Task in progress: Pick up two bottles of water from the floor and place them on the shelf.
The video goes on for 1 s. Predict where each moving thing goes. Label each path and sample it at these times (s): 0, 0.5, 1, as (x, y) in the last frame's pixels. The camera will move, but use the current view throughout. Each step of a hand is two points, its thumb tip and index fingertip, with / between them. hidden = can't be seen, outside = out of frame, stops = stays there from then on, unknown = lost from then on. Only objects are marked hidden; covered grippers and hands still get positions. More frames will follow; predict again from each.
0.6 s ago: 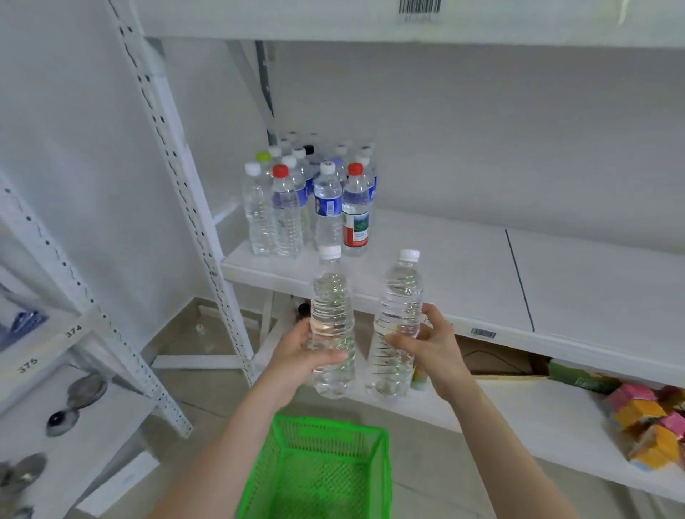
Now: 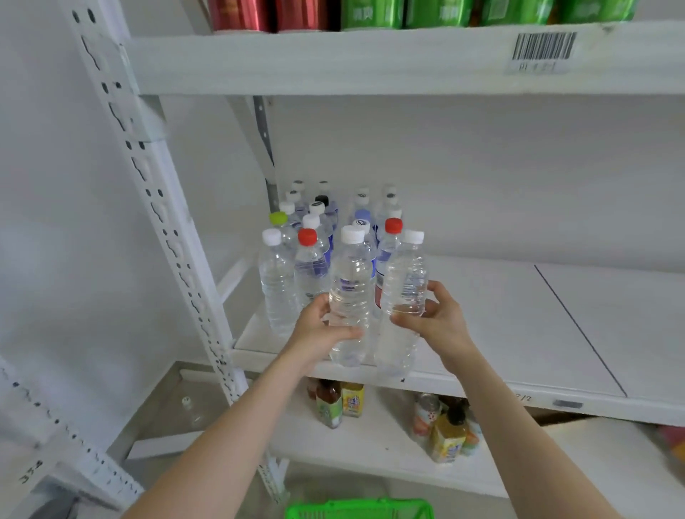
clear water bottle with white cap: (402, 303) (393, 288) (394, 289)
right hand: (391, 320)/(409, 289) (382, 310)/(401, 280) (381, 311)/(401, 280)

